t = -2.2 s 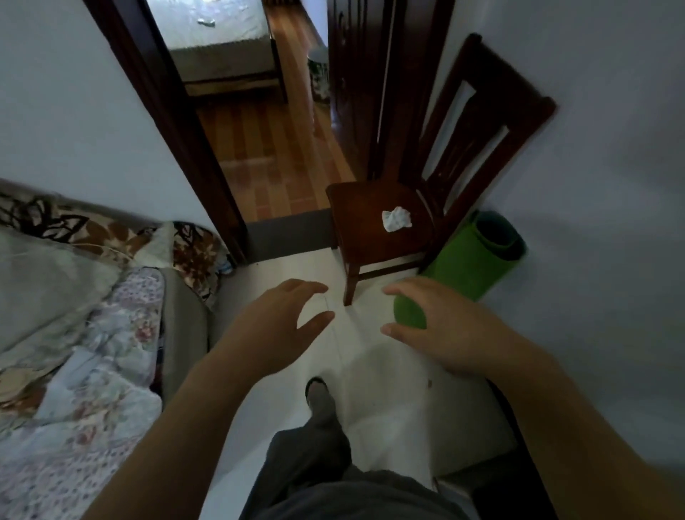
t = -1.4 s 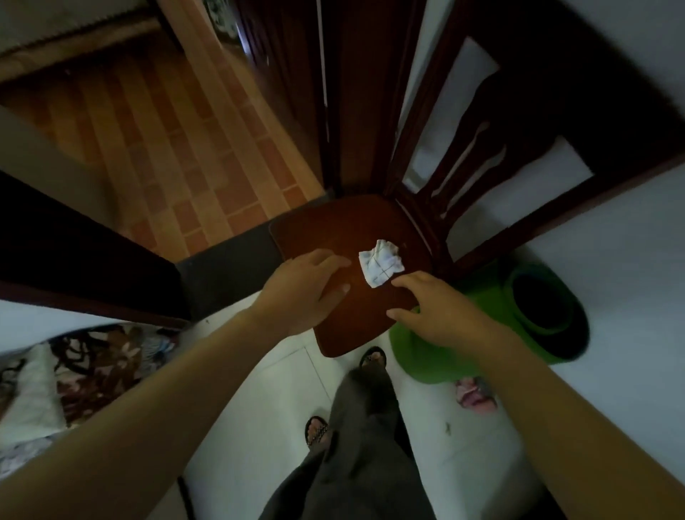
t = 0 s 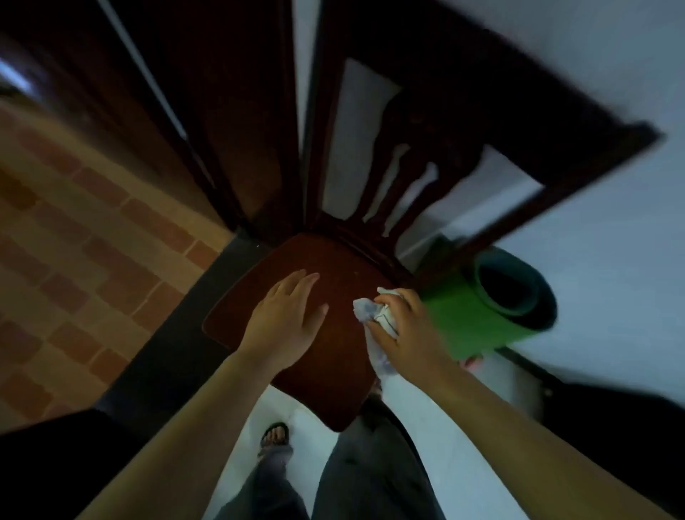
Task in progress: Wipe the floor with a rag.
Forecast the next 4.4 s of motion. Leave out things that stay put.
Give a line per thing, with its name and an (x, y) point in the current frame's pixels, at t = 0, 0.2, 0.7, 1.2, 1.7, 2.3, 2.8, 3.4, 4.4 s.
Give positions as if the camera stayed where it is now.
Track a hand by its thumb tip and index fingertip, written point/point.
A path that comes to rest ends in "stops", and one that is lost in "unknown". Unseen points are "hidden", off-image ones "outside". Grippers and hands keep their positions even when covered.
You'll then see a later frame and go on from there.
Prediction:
white checked rag: (379, 322) (442, 431) outside hidden hidden hidden hidden outside outside
left hand: (328, 302)/(317, 265) (383, 384)/(385, 320) outside unknown
right hand: (367, 319)/(373, 301) (432, 427)/(450, 392) outside unknown

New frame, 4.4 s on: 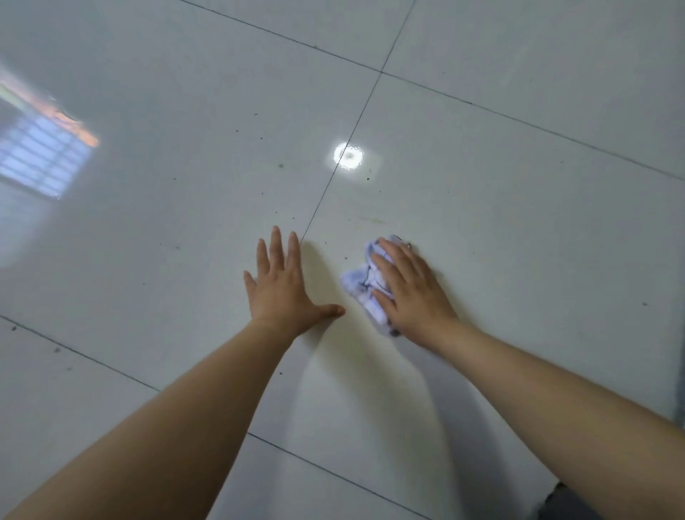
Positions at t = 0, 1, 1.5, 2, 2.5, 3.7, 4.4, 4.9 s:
white checked rag: (374, 282) (374, 246) (322, 191) (275, 203) (281, 187) (154, 166) (143, 140) (88, 115)
left hand: (342, 307)/(290, 229) (334, 303)/(289, 233) (275, 262)/(235, 214) (260, 251)/(224, 207) (221, 188)/(200, 157) (104, 185)/(109, 169) (39, 162)/outside (28, 160)/(4, 148)
right hand: (374, 285)/(375, 254) (372, 251)/(368, 235) (324, 191)/(326, 168) (277, 202)/(275, 184) (277, 184)/(285, 163) (149, 164)/(153, 149) (137, 137)/(145, 120) (81, 113)/(89, 96)

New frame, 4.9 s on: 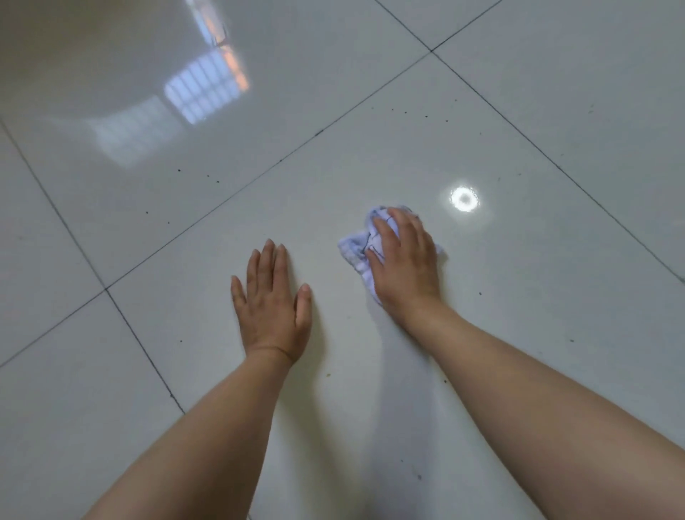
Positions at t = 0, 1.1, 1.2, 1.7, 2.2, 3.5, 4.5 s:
white checked rag: (372, 243) (303, 263) (303, 283) (307, 248) (281, 226) (272, 142) (276, 108)
left hand: (302, 285)/(276, 246) (260, 274)/(236, 228) (261, 277)/(238, 229) (260, 280)/(238, 230) (261, 281)/(238, 230) (206, 120)/(189, 88) (205, 115)/(192, 90)
right hand: (371, 245)/(380, 218) (299, 268)/(316, 244) (297, 288)/(306, 262) (301, 252)/(312, 225) (277, 230)/(287, 207) (270, 144)/(280, 123) (271, 109)/(277, 94)

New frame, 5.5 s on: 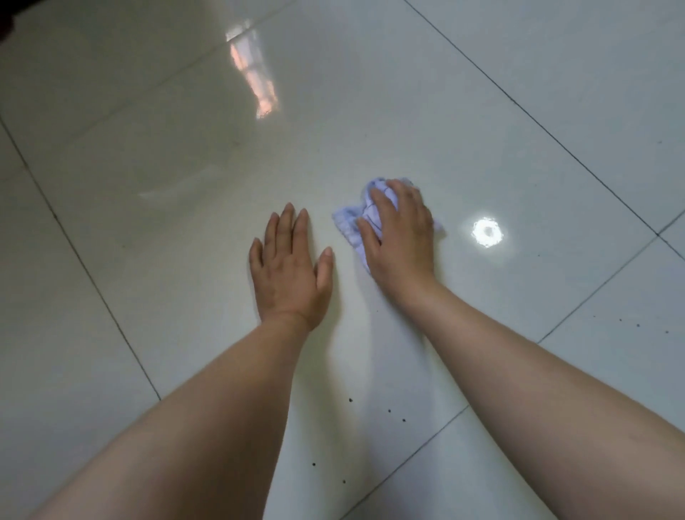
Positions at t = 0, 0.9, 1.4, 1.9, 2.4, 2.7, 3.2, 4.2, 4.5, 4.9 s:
white checked rag: (368, 215) (350, 205) (356, 213) (338, 172) (338, 154) (284, 104) (345, 193) (446, 140) (458, 124) (497, 188)
left hand: (325, 247)/(299, 209) (320, 247)/(299, 214) (286, 187)/(256, 156) (282, 185)/(260, 165) (282, 183)/(260, 164) (280, 186)/(261, 167) (286, 180)/(261, 158) (427, 176)/(405, 143) stops
right hand: (363, 216)/(374, 193) (346, 204)/(354, 183) (358, 207)/(357, 189) (336, 170)/(336, 153) (335, 146)/(338, 131) (279, 108)/(282, 96) (339, 200)/(339, 182) (445, 135)/(442, 128) (450, 125)/(450, 116) (496, 187)/(489, 175)

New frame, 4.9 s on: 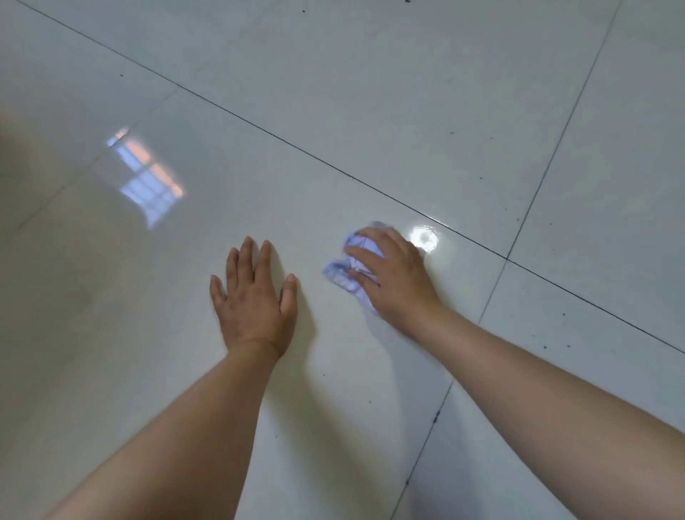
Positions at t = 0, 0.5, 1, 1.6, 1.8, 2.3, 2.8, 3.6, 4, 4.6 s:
white checked rag: (360, 264) (443, 358) (454, 441) (530, 362) (514, 337) (489, 431) hidden hidden hidden hidden
left hand: (286, 275)/(263, 242) (301, 340)/(287, 292) (319, 490)/(303, 407) (454, 477)/(414, 392) (453, 469)/(416, 391) (440, 454)/(415, 388) unknown
right hand: (357, 265)/(350, 253) (443, 364)/(437, 341) (457, 447)/(450, 415) (535, 367)/(536, 344) (516, 341)/(514, 317) (485, 449)/(476, 411) unknown

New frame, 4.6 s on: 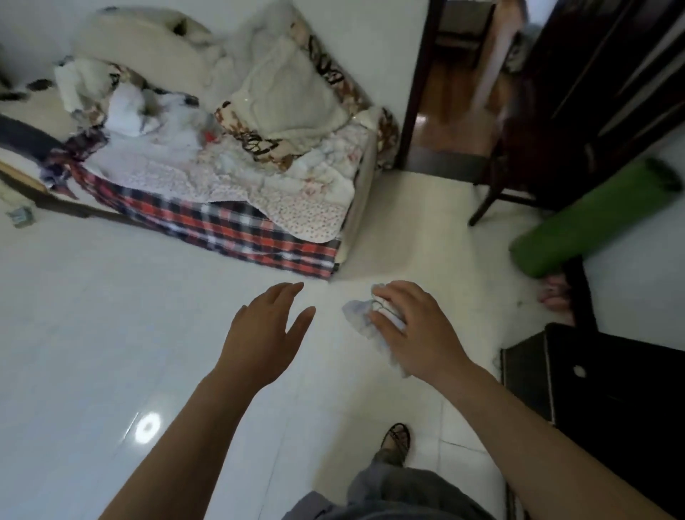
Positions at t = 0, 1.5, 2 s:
white checked rag: (374, 319) (571, 78) (619, 59)
left hand: (314, 305)/(298, 285) (553, 57)/(549, 61) (598, 37)/(594, 39)
right hand: (372, 310)/(371, 292) (577, 66)/(578, 74) (626, 47)/(624, 55)

